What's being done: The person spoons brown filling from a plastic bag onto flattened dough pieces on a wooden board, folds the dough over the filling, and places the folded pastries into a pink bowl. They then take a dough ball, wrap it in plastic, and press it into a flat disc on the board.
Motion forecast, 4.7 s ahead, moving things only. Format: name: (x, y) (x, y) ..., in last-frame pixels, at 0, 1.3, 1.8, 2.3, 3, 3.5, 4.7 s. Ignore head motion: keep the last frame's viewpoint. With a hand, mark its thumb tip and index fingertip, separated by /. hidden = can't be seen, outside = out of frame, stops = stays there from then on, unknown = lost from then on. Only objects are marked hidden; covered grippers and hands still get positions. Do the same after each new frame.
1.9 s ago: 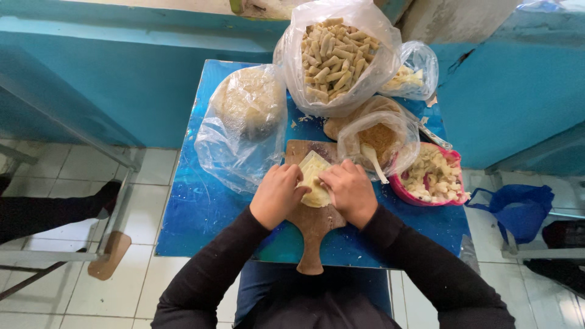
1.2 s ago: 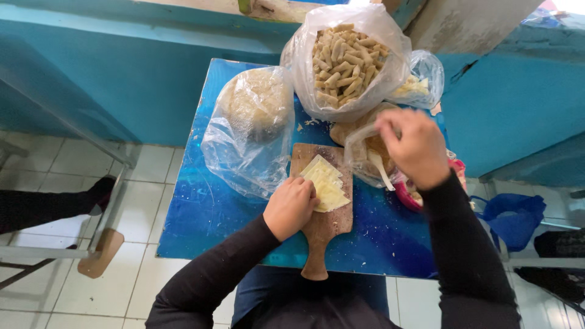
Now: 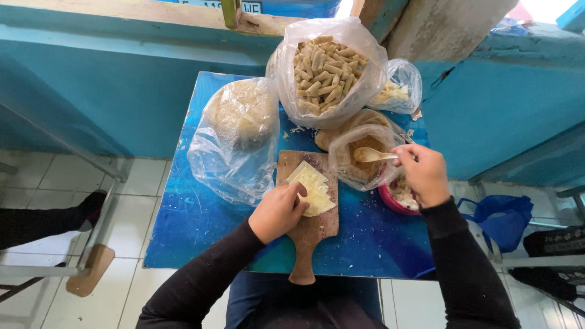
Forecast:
white plastic spoon: (378, 155) (379, 158) (369, 169) stops
left hand: (305, 204)/(302, 195) (308, 202)/(307, 189) (311, 203)/(312, 188) (310, 206)/(311, 194) (307, 207)/(309, 196) (306, 208)/(310, 199) (309, 199)/(298, 194)
right hand: (401, 149)/(394, 151) (401, 164)/(398, 160) (331, 205)/(334, 202) (324, 201)/(326, 195) (326, 209)/(318, 193) (326, 212)/(317, 200) (319, 197)/(326, 191)

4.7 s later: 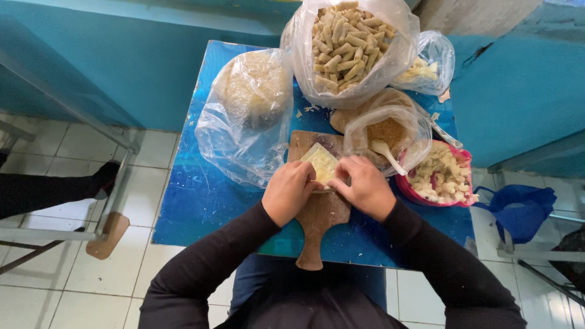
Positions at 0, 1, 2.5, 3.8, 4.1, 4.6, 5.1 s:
thin pale dough wrapper: (321, 170) (323, 170) (323, 168) (327, 163) (330, 167) (334, 151) hidden
left hand: (321, 185)/(309, 179) (317, 184)/(318, 181) (313, 185)/(318, 181) (321, 176)/(324, 160) (322, 174)/(327, 165) (326, 157)/(324, 144) (369, 38)/outside
right hand: (331, 184)/(339, 177) (333, 186)/(332, 182) (332, 179)/(333, 176) (337, 167)/(335, 155) (334, 178)/(334, 165) (343, 187)/(355, 167) (342, 191)/(352, 177)

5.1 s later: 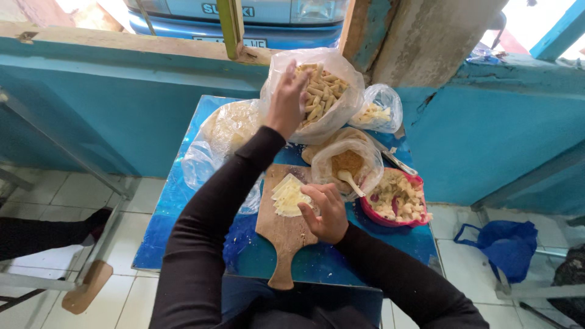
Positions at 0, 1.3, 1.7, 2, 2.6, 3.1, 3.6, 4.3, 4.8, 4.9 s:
white plastic spoon: (351, 182) (345, 167) (348, 167) (353, 166) (309, 193) (323, 170) (330, 165) stops
left hand: (310, 83)/(317, 56) (273, 186)/(273, 180) (279, 199)/(271, 199) (282, 209)/(271, 206) (277, 206)/(273, 202) (277, 201)/(276, 192) (281, 198)/(283, 190) (281, 207)/(286, 197) (286, 214)/(281, 205) (284, 213)/(281, 204)
right hand: (300, 203)/(305, 188) (350, 171)/(352, 168) (354, 159)/(351, 158) (368, 154)/(362, 158) (320, 180)/(315, 184) (328, 182)/(324, 179) (304, 195)/(306, 191) (297, 199)/(297, 195) stops

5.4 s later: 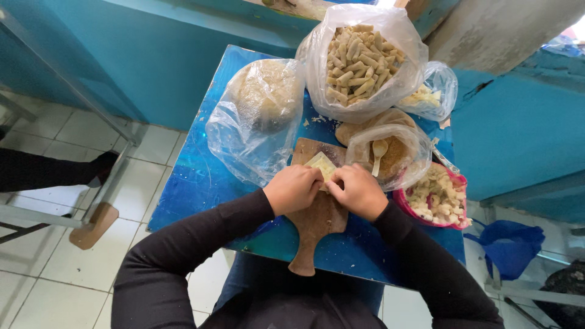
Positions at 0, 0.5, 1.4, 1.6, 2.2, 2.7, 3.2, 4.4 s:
left hand: (318, 184)/(316, 184) (312, 192)/(313, 185) (303, 186)/(314, 183) (305, 184)/(314, 182) (311, 182)/(315, 182) (316, 191)/(316, 181) (317, 180)/(313, 176) (312, 177)/(315, 174)
right hand: (328, 184)/(335, 186) (325, 190)/(325, 184) (320, 189)/(324, 182) (321, 192)/(326, 184) (325, 190)/(324, 182) (330, 185)/(325, 180) (329, 182)/(332, 178) (332, 180)/(325, 172)

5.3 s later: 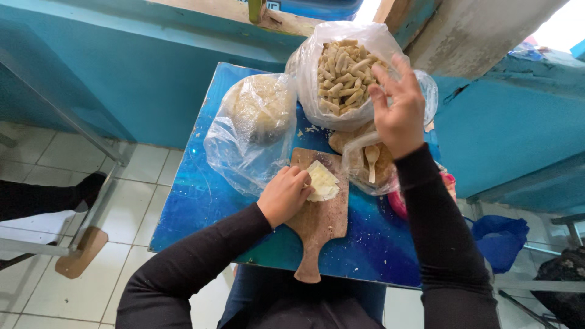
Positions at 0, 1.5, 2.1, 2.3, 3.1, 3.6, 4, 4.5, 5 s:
white plastic spoon: (372, 161) (393, 154) (384, 163) (387, 161) (331, 188) (388, 162) (393, 168) stops
left hand: (311, 190)/(306, 185) (310, 191)/(300, 187) (313, 190)/(306, 187) (311, 188)/(308, 180) (308, 189)/(307, 175) (317, 188)/(317, 171) (318, 187)/(319, 175) (318, 189)/(318, 185) (319, 191)/(323, 184)
right hand: (376, 91)/(376, 75) (409, 152)/(406, 151) (399, 163)/(398, 161) (409, 161)/(408, 161) (361, 208)/(348, 193) (404, 169)/(403, 157) (335, 186)/(338, 185) (334, 187)/(336, 183) (335, 185)/(333, 175)

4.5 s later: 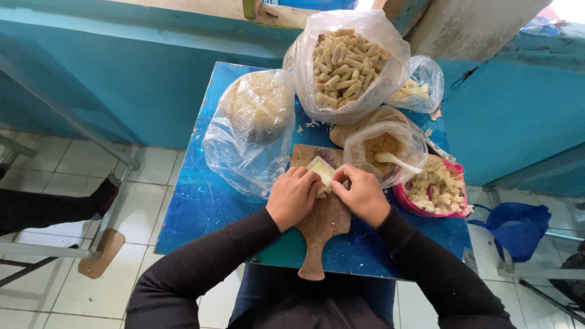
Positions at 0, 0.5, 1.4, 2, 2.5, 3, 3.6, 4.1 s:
right hand: (333, 183)/(336, 180) (334, 181)/(332, 171) (330, 187)/(334, 186) (331, 189)/(328, 184) (325, 181)/(322, 177) (326, 183)/(326, 180) (327, 178)/(324, 178) (321, 169)/(322, 168)

